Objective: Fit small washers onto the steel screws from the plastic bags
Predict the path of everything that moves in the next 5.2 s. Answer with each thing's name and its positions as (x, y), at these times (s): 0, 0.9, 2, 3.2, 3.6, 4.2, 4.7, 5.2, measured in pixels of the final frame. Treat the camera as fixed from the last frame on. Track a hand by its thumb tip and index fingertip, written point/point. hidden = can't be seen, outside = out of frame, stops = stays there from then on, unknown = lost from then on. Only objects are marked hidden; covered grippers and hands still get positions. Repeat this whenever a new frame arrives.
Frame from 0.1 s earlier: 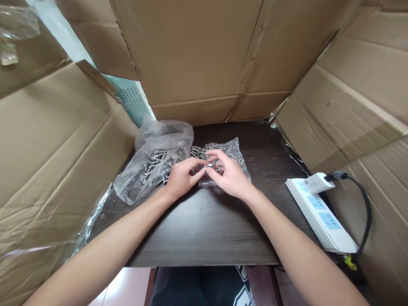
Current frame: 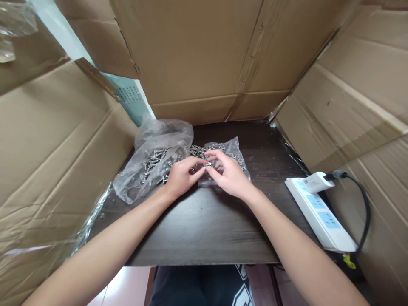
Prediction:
right hand: (208, 169)/(203, 157) (208, 166)/(203, 153) (209, 168)/(205, 148) (211, 165)/(207, 154) (210, 165)/(205, 156) (208, 167)/(205, 155) (208, 165)/(206, 152) (210, 163)/(207, 147)

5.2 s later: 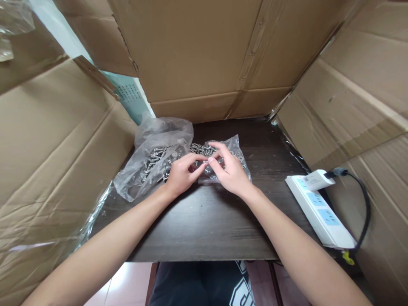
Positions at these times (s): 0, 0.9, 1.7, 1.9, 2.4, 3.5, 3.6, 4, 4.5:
right hand: (210, 160)/(207, 143) (211, 158)/(205, 153) (212, 161)/(204, 155) (212, 159)/(204, 157) (211, 160)/(205, 156) (218, 156)/(210, 149) (218, 157)/(209, 149) (209, 163)/(205, 152) (210, 162)/(207, 156)

